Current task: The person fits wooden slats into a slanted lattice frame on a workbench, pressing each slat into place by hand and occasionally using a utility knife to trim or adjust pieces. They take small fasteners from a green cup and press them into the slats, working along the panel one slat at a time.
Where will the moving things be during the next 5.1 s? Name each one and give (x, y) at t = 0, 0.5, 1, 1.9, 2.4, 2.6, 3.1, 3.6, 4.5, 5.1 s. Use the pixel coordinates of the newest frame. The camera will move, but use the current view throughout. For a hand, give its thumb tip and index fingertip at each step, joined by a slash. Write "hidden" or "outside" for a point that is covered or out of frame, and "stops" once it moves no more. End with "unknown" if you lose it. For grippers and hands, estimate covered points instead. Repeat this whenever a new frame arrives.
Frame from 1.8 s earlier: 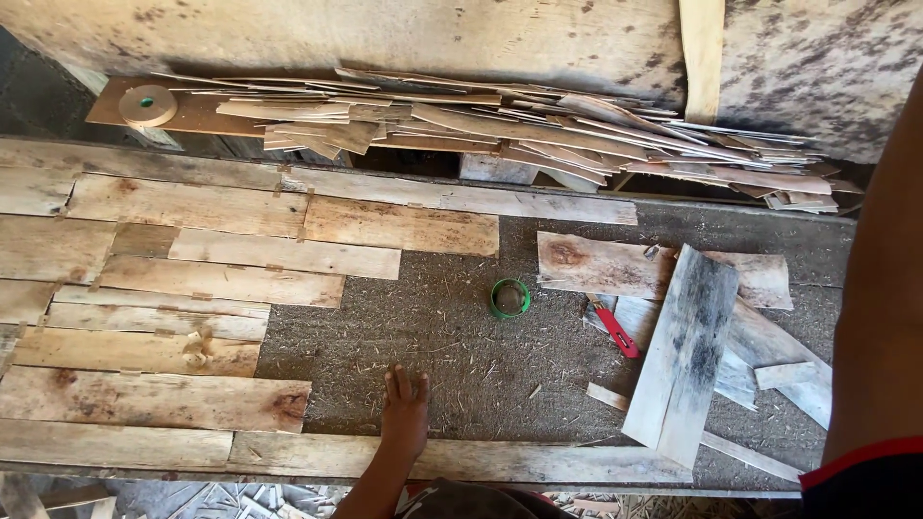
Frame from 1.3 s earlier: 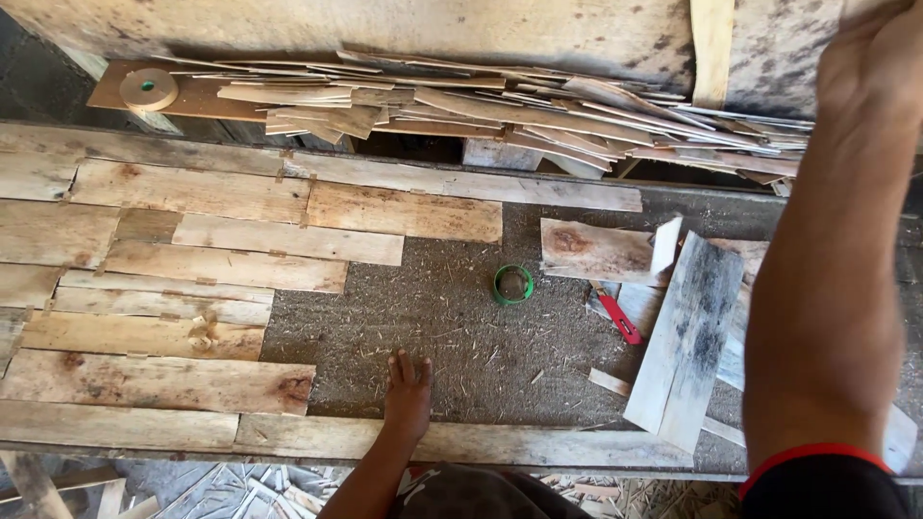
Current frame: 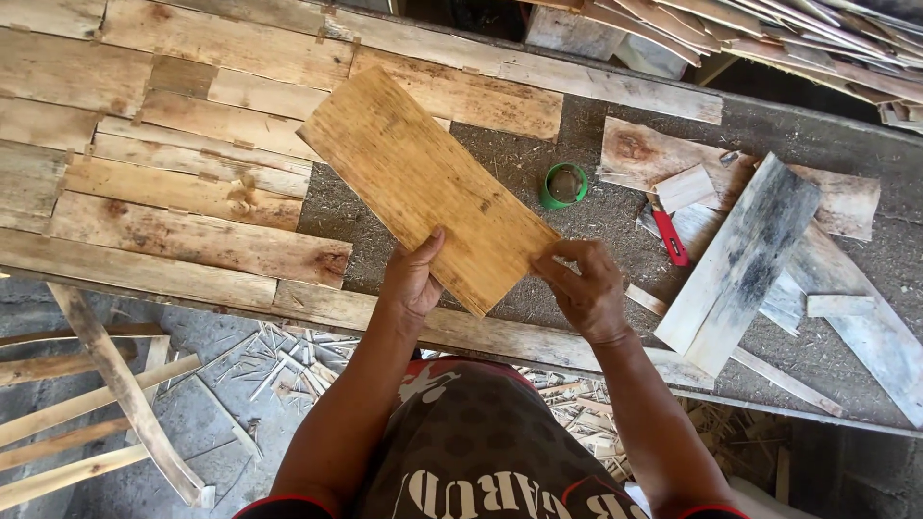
wide yellowish wood veneer slat: (425, 190) (434, 195) (418, 181) (191, 260) (222, 278) (282, 249) (372, 213) (422, 229) (410, 218) (405, 221)
left hand: (436, 231)/(438, 217) (450, 245)/(450, 227) (433, 242)/(433, 229) (257, 291)/(250, 278) (277, 309)/(271, 297) (328, 288)/(324, 280) (407, 249)/(411, 248) (314, 245)/(323, 245) (332, 284)/(321, 266) (336, 283)/(324, 248)
right hand: (531, 270)/(534, 261) (547, 268)/(546, 277) (687, 260)/(672, 252) (538, 204)/(591, 161) (550, 183)/(592, 145) (535, 198)/(578, 157) (470, 257)/(467, 258) (523, 260)/(520, 254) (507, 235)/(507, 231) (499, 236)/(498, 233)

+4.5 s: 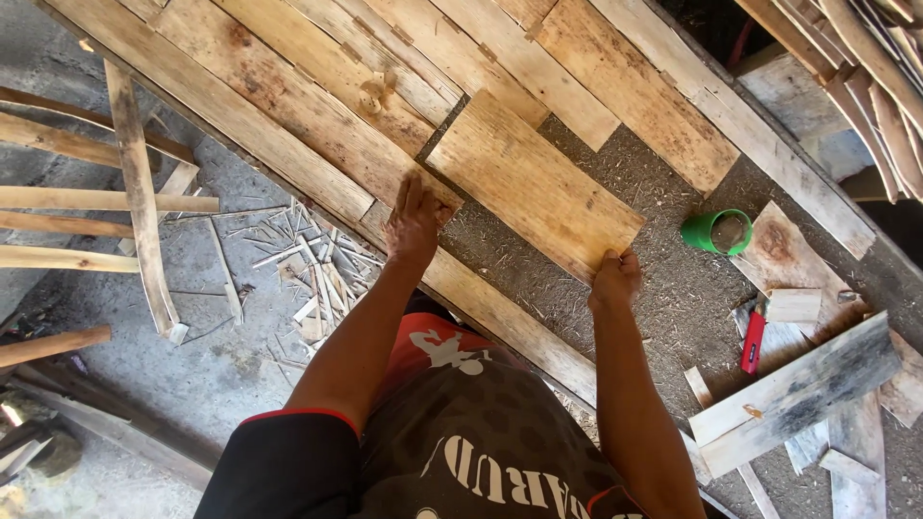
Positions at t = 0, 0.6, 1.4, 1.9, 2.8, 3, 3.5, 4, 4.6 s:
wide yellowish wood veneer slat: (534, 185) (526, 185) (520, 181) (519, 181) (518, 175) (518, 175) (527, 178) (531, 178) (524, 185)
left hand: (427, 209)/(426, 186) (431, 211)/(439, 170) (433, 215)/(442, 172) (436, 213)/(454, 170) (445, 208)/(454, 173) (446, 209)/(454, 173) (506, 205)/(505, 159) (519, 218)/(514, 159) (512, 220)/(506, 159)
right hand: (610, 250)/(612, 246) (600, 246)/(601, 242) (592, 244)/(594, 243) (592, 245)/(595, 245) (528, 243)/(530, 198) (530, 244)/(530, 199) (538, 243)/(537, 198) (547, 257)/(552, 214) (743, 359)/(760, 353)

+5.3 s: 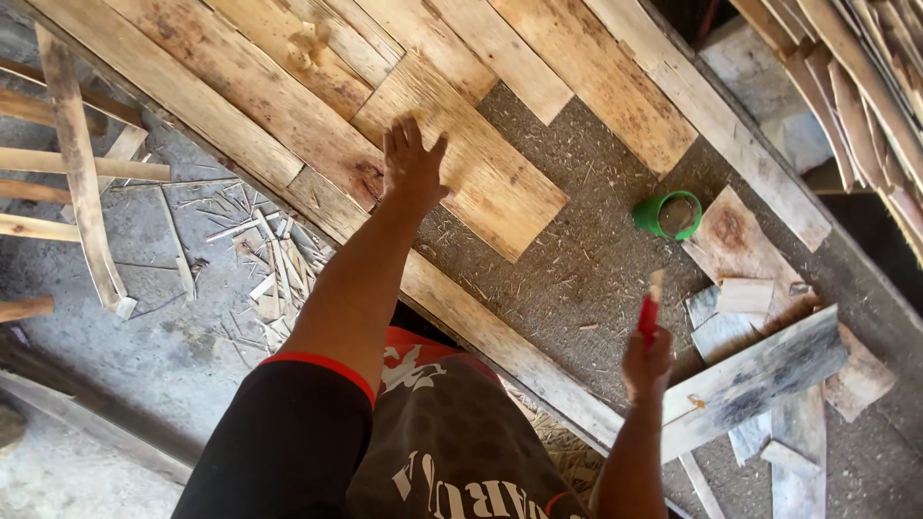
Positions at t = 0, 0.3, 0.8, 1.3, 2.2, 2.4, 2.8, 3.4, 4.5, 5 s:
red utility knife: (649, 314) (546, 230) (407, 113) (402, 112) (424, 130) (447, 151) (517, 215) (579, 239) (582, 213) (532, 171)
left hand: (449, 191)/(443, 128) (446, 195)/(423, 127) (450, 197)/(414, 127) (452, 200)/(404, 133) (454, 198)/(401, 130) (453, 196)/(403, 131) (454, 196)/(402, 131) (451, 193)/(428, 114) stops
right hand: (637, 332)/(650, 328) (547, 247)/(542, 239) (449, 147)/(411, 103) (437, 132)/(411, 105) (459, 145)/(428, 119) (482, 169)/(455, 143) (546, 235)/(523, 204) (591, 255)/(586, 230) (560, 219)/(575, 221) (517, 184)/(534, 170)

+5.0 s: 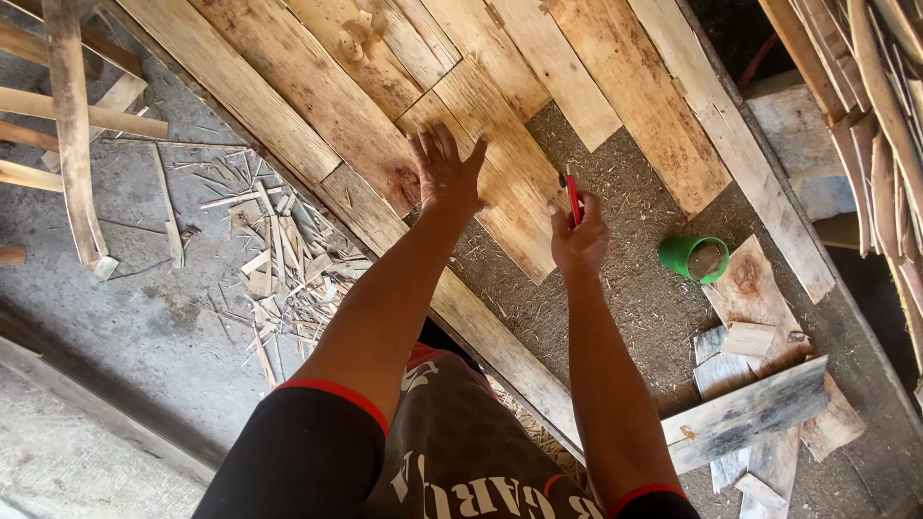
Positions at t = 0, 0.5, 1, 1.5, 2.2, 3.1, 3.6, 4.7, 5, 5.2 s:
wide yellowish wood veneer slat: (499, 169) (488, 164) (489, 161) (486, 162) (482, 163) (480, 166) (483, 165) (607, 215) stops
red utility knife: (574, 199) (586, 170) (627, 221) (537, 158) (485, 87) (478, 88) (486, 91) (705, 189) (684, 199) (671, 196)
left hand: (489, 206)/(481, 126) (482, 206)/(475, 127) (484, 204)/(474, 124) (484, 205)/(474, 123) (483, 205)/(474, 124) (480, 204)/(472, 127) (480, 204)/(474, 126) (569, 231)/(560, 209) (562, 269)/(580, 222) (551, 310)/(589, 273)
right hand: (554, 207)/(573, 197) (578, 190)/(591, 161) (615, 237)/(642, 207) (544, 172)/(541, 149) (503, 107)/(495, 73) (500, 111)/(493, 82) (508, 118)/(497, 87) (689, 214)/(726, 181) (660, 229)/(697, 198) (645, 228)/(689, 197)

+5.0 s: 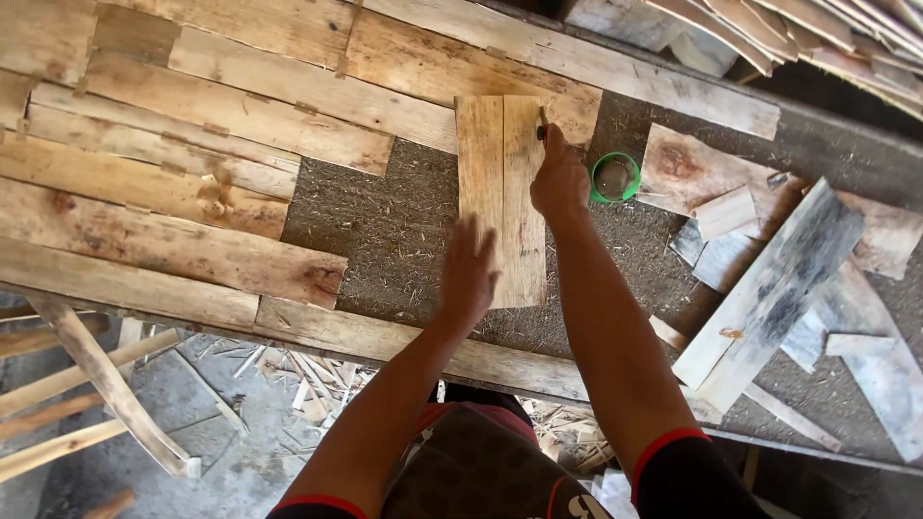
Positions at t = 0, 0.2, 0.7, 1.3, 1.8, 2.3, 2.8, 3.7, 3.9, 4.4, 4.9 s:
red utility knife: (547, 136) (540, 138) (541, 141) (541, 154) (543, 167) (542, 182) (543, 206) (544, 239) (544, 248) (544, 270) (546, 290)
left hand: (495, 266)/(476, 221) (515, 304)/(520, 253) (513, 307)/(518, 253) (511, 308)/(516, 254) (510, 308)/(516, 255) (510, 309)/(516, 256) (510, 307)/(516, 255) stops
right hand: (549, 174)/(557, 126) (542, 179)/(556, 127) (547, 183)/(549, 134) (549, 183)/(549, 147) (549, 191)/(549, 157) (554, 213)/(550, 173) (557, 242)/(551, 200) (558, 278)/(549, 234) (559, 287)/(549, 244) (559, 308)/(551, 265) (559, 325)/(552, 285)

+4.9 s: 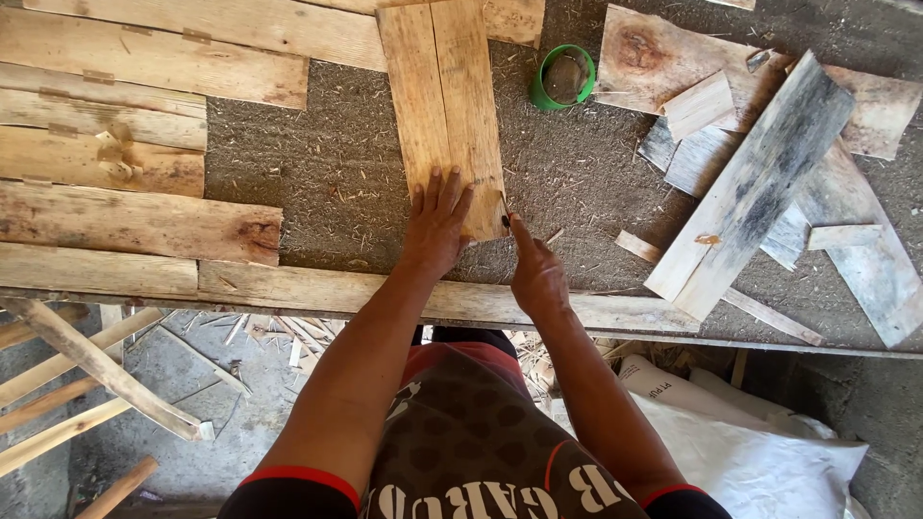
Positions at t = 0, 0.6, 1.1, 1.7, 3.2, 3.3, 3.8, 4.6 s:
red utility knife: (511, 222) (517, 268) (512, 182) (484, 76) (506, 233) (510, 242) (576, 238) (595, 216)
thin veneer strip: hidden hidden hidden hidden (494, 136) (494, 136) (494, 136) (507, 121)
left hand: (469, 239)/(469, 185) (469, 239)/(469, 185) (465, 241)/(467, 186) (469, 243)/(467, 185) (464, 237)/(466, 183) (464, 237)/(466, 183) (471, 232)/(467, 180) (390, 259)/(370, 238)
right hand: (528, 258)/(516, 215) (539, 303)/(526, 258) (520, 196)/(516, 164) (488, 103)/(493, 55) (523, 269)/(510, 222) (526, 281)/(516, 237) (577, 268)/(569, 231) (532, 229)/(541, 229)

